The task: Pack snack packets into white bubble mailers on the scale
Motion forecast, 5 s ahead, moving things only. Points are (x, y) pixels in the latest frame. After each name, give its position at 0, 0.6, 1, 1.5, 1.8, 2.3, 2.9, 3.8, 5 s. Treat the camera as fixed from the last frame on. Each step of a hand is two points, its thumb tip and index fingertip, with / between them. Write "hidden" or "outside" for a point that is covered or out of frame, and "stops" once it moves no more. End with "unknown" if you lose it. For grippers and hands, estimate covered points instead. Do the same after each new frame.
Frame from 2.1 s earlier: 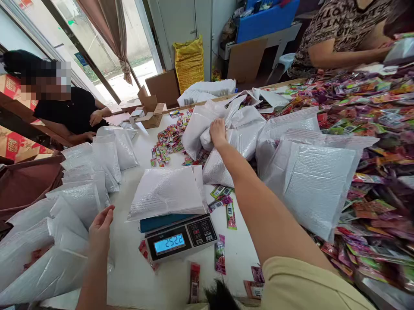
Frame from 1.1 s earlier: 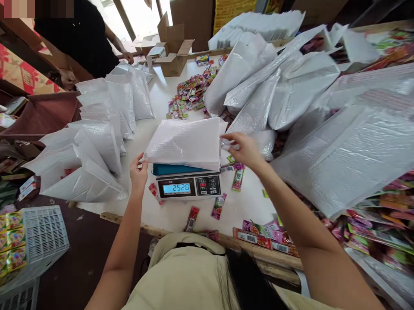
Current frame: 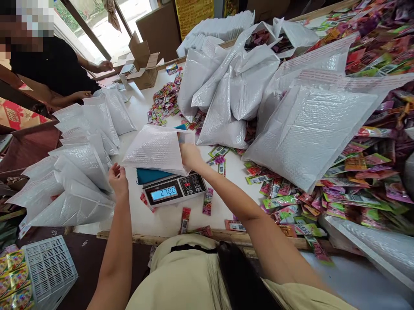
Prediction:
bunch of snack packets: hidden (248, 183) (240, 190) (240, 190) hidden hidden hidden hidden hidden
bunch of snack packets: hidden hidden hidden hidden (189, 148) (203, 158) (256, 189) hidden hidden
left hand: (122, 167)/(117, 163) (119, 182)/(115, 179) (120, 182)/(117, 179) (121, 180)/(119, 177) stops
right hand: (178, 154)/(178, 154) (248, 191)/(260, 195) (247, 193)/(248, 188) (178, 149)/(177, 145) (188, 153)/(187, 151) (205, 170)/(210, 170) (259, 207)/(264, 207) (186, 151)/(183, 150) (187, 159)/(185, 157)

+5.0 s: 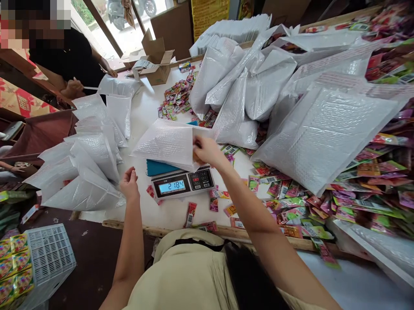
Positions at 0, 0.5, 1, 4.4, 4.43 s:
white bubble mailer: (168, 144) (145, 105) stops
bunch of snack packets: hidden (206, 154) hidden (235, 205) (235, 205)
left hand: (134, 171)/(133, 169) (132, 173)/(131, 171) (135, 173)/(134, 171) (121, 154)/(120, 152) (120, 156)/(119, 153)
right hand: (199, 153)/(197, 151) (214, 133)/(212, 136) unknown

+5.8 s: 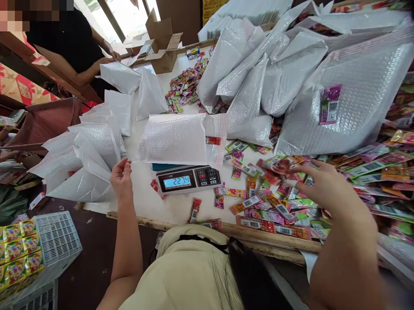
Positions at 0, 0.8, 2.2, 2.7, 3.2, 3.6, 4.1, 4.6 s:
white bubble mailer: (181, 139) hidden (179, 141) (125, 109) (148, 94) (162, 76) (164, 82) (164, 82)
white bubble mailer: (340, 102) (340, 102) (340, 102) (340, 102) (340, 102) (328, 101) (254, 115) (184, 127)
left hand: (128, 162)/(127, 159) (128, 164)/(126, 161) (129, 152)/(128, 150) (132, 142)/(128, 140) (151, 124)/(147, 122) (163, 100)/(160, 97) (187, 142)/(191, 128) (156, 134)/(156, 134)

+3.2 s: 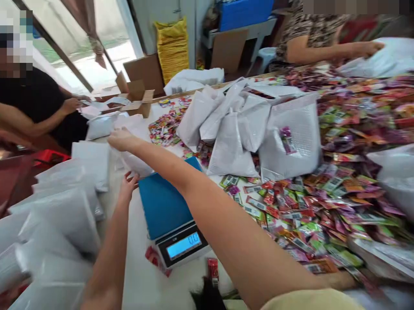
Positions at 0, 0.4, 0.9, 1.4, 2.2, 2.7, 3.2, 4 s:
white bubble mailer: (135, 145) (146, 126) (150, 132) stops
white bubble mailer: (291, 139) (289, 138) (245, 156) (186, 179) (191, 193) (188, 189) (184, 193) (146, 132)
left hand: (138, 174)/(132, 171) (149, 147)/(145, 144) (197, 199)/(193, 179) (155, 192)/(151, 189) (120, 243)/(107, 238) (130, 237)/(118, 231) (128, 244)/(118, 237) (130, 242)/(121, 235)
right hand: (115, 148)/(112, 146) (271, 104)/(263, 103) unknown

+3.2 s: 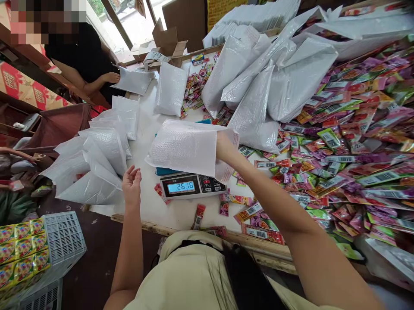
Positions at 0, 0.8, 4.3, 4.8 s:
white bubble mailer: (188, 148) (166, 87) stops
white bubble mailer: hidden hidden outside (176, 141)
left hand: (139, 171)/(135, 166) (141, 170)/(137, 166) (201, 165)/(201, 148) (149, 133)/(153, 135)
right hand: (199, 143)/(196, 142) (312, 194)/(318, 184) outside (170, 152)/(173, 148)

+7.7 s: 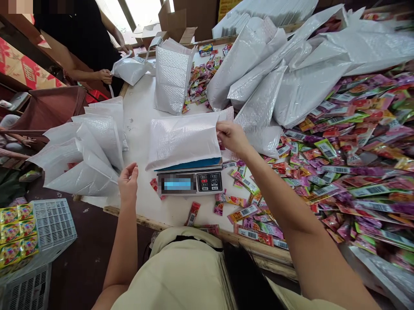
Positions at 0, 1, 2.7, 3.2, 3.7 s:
white bubble mailer: (186, 140) (175, 78) stops
white bubble mailer: hidden hidden hidden (412, 129) (209, 114)
bunch of snack packets: (220, 133) (297, 182) hidden hidden hidden
left hand: (137, 167)/(136, 164) (137, 163)/(137, 159) (163, 103)/(164, 103) (170, 147)/(166, 137) (166, 147)/(155, 138)
right hand: (215, 134)/(206, 136) (325, 198)/(319, 189) unknown

